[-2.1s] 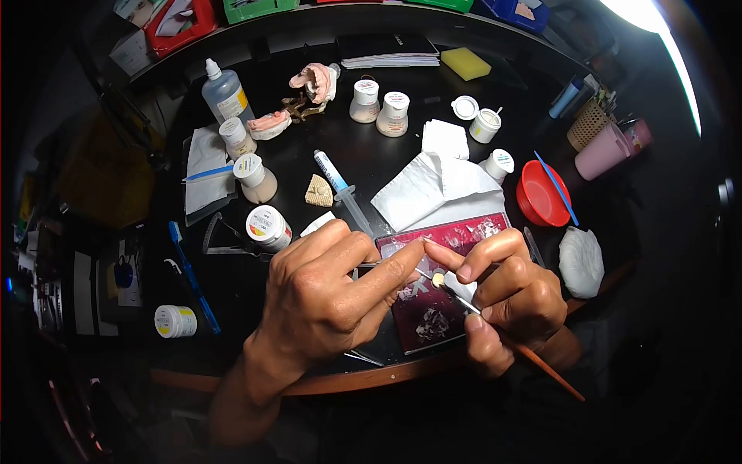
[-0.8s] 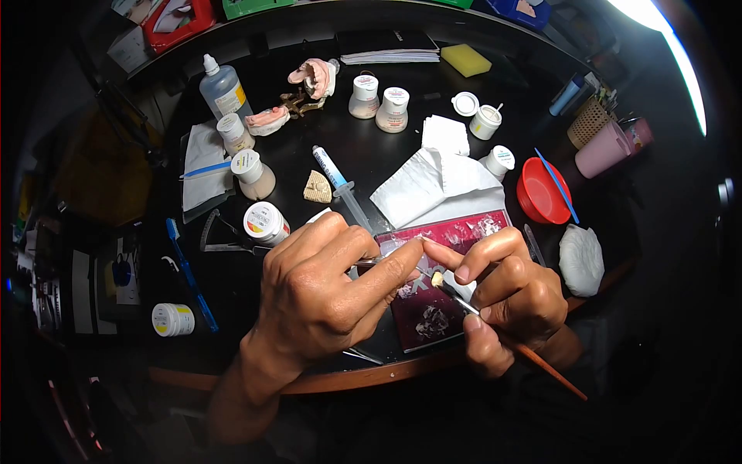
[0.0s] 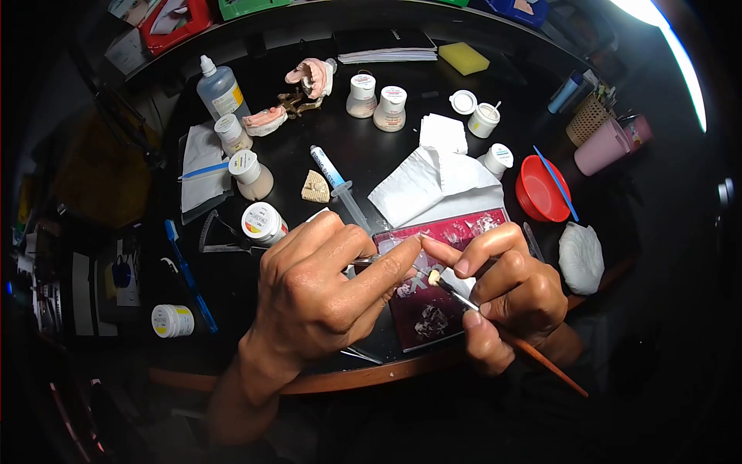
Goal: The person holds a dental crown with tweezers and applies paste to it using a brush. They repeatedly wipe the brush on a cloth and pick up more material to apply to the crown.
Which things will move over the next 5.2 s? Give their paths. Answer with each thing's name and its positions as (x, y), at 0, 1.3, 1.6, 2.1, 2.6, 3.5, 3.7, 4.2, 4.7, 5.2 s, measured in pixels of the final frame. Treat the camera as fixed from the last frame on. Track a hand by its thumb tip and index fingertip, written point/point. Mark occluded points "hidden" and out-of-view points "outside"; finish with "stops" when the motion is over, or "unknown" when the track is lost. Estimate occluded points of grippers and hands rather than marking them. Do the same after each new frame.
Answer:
fine brush with orange-brown handle: (515, 340) (502, 297) (503, 274) (496, 275) (492, 279) (512, 296) (501, 301) (514, 355) (485, 373) (480, 371)
metal tweezers: (365, 260) (352, 253) (351, 256) (350, 259) (350, 259) (357, 253) (356, 255) (399, 255) stops
small cream dental crown: (434, 277) (417, 259) (416, 261) (415, 265) (415, 267) (424, 272) (425, 274) (418, 265) stops
small folded white tissue: (457, 283) (439, 251) (441, 254) (436, 254) (435, 256) (457, 244) (452, 256) (453, 266) stops
left hand: (391, 269)/(413, 243) (378, 258)/(392, 232) (378, 261)/(390, 236) (379, 267)/(387, 243) (378, 268)/(385, 245) (387, 266)/(403, 240) (389, 267)/(406, 240) (380, 256)/(399, 232) stops
right hand: (463, 310)/(489, 313) (440, 264)/(461, 267) (442, 275)/(458, 274) (440, 281)/(452, 278) (443, 286)/(453, 282) (461, 257)/(480, 257) (457, 271)/(474, 266) (486, 325)/(486, 306) (445, 349)/(448, 344) (437, 346)/(441, 342)

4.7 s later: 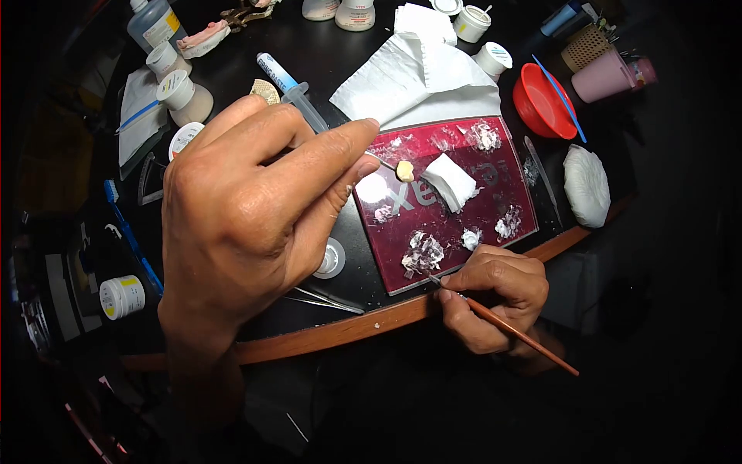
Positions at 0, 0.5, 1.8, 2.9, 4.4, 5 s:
fine brush with orange-brown handle: (499, 322) (493, 320) (554, 271) (549, 273) (497, 312) (519, 303)
metal tweezers: (373, 155) (375, 159) (337, 171) (341, 181) (317, 159) (330, 168)
small cream dental crown: (405, 171) (408, 174) (420, 214) (424, 233) (416, 202) (414, 213)
left hand: (343, 160)/(369, 124) (345, 164)/(371, 129) (345, 200)/(414, 165) (357, 206)/(414, 180) (350, 182)/(375, 148) (362, 199)/(386, 167)
right hand: (445, 291)/(448, 284) (434, 287)/(439, 282) (486, 250)/(504, 253) (472, 252)/(493, 258) (443, 289)/(455, 285) (462, 287)/(474, 279)

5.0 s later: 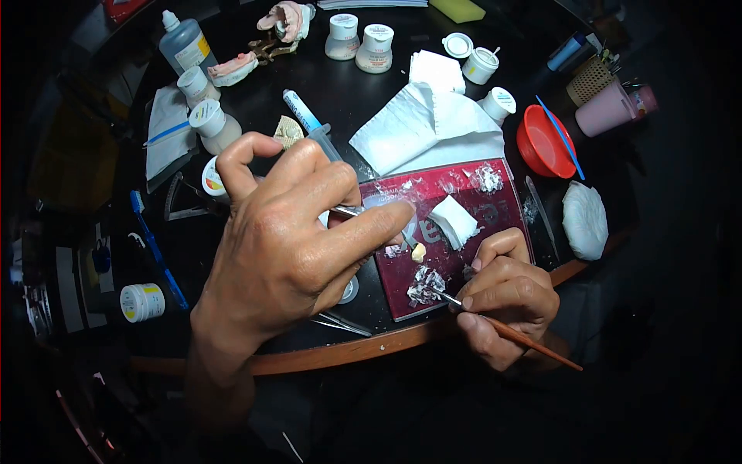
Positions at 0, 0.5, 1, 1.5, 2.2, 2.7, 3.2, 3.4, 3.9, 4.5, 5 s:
fine brush with orange-brown handle: (507, 329) (534, 306) (526, 315) (534, 305) (529, 312) (531, 316) (531, 314) (532, 314) (607, 163) (636, 220) (633, 261)
metal tweezers: (350, 210) (355, 218) (355, 222) (358, 227) (357, 227) (358, 228) (358, 230) (358, 229) (337, 201) stops
small cream dental crown: (419, 252) (422, 267) (423, 271) (424, 275) (424, 275) (425, 277) (425, 279) (425, 278) (419, 241) stops
left hand: (376, 238)/(397, 212) (375, 246)/(419, 224) (372, 248)/(421, 226) (382, 253)/(424, 233) (382, 255)/(412, 236) (385, 254)/(416, 236) (388, 257)/(416, 239) (387, 255)/(415, 237) (372, 223)/(407, 199) (377, 230)/(409, 200) (385, 223)/(409, 194)
right hand: (458, 315)/(468, 309) (473, 288)/(487, 295) (465, 292)/(484, 298) (473, 289)/(494, 295) (467, 297)/(481, 299) (468, 294)/(485, 303) (472, 294)/(489, 300) (475, 297)/(491, 303) (571, 145)/(575, 151) (613, 198)/(614, 192) (619, 237)/(616, 244)

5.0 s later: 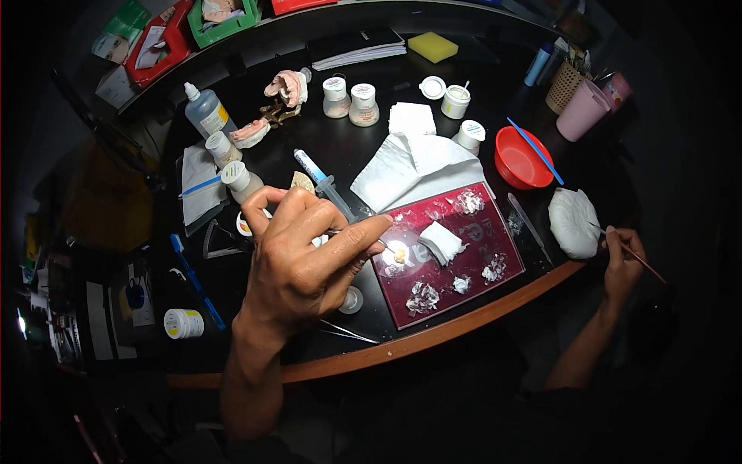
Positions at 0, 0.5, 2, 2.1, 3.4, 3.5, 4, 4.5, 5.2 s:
fine brush with orange-brown handle: (627, 248) (504, 327) (472, 331) (485, 324) (480, 315) (479, 316) (477, 316) (475, 315) (469, 323)
metal tweezers: (336, 233) (363, 224) (326, 223) (328, 225) (344, 239) stops
small cream dental crown: (400, 256) (382, 234) (393, 242) (393, 244) (402, 266) stops
left hand: (371, 245)/(384, 221) (352, 226)/(362, 207) (359, 235)/(366, 214) (361, 239)/(368, 217) (372, 260)/(393, 234) stops
right hand: (609, 229)/(609, 237) (463, 313)/(467, 306) (432, 318)/(435, 315) (441, 318)/(443, 310) (425, 308)/(434, 299) (423, 308)/(432, 300) (425, 308)/(431, 300) (435, 295)/(435, 288) (425, 302)/(435, 300)

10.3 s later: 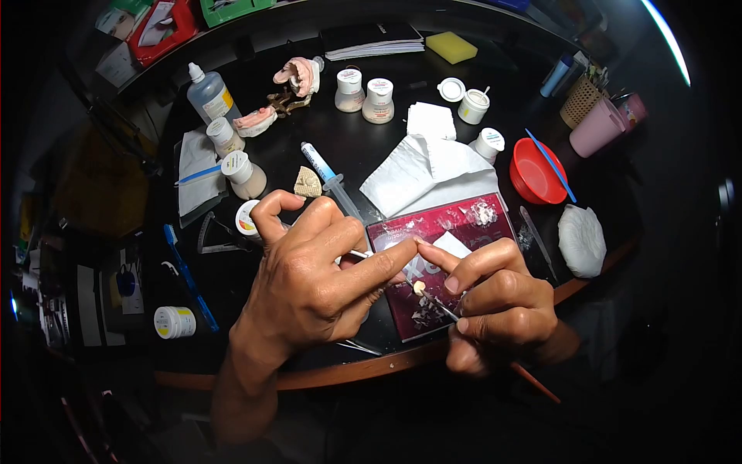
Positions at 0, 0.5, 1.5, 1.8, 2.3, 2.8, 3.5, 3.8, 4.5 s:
fine brush with orange-brown handle: (493, 348) (498, 342) (494, 349) (494, 350) (514, 343) (482, 365) (479, 363) (492, 358) (507, 329)
metal tweezers: (361, 254) (363, 257) (362, 259) (362, 259) (358, 254) (349, 243) (354, 246) (359, 253) (361, 261)
small cream dental crown: (419, 288) (418, 292) (419, 297) (420, 298) (417, 293) (414, 279) (415, 283) (417, 291) (418, 303)
left hand: (386, 278)/(406, 247) (388, 278)/(407, 253) (393, 280)/(412, 256) (395, 280)/(411, 256) (385, 276)/(410, 248) (376, 267)/(401, 236) (379, 271)/(403, 239) (381, 276)/(410, 247) (386, 286)/(412, 265)
right hand: (447, 324)/(462, 327) (452, 319)/(467, 326) (449, 327)/(463, 331) (447, 327)/(462, 331) (469, 318)/(486, 321) (445, 343)/(455, 342) (443, 342)/(455, 341) (453, 342)/(463, 338) (458, 319)/(471, 320)

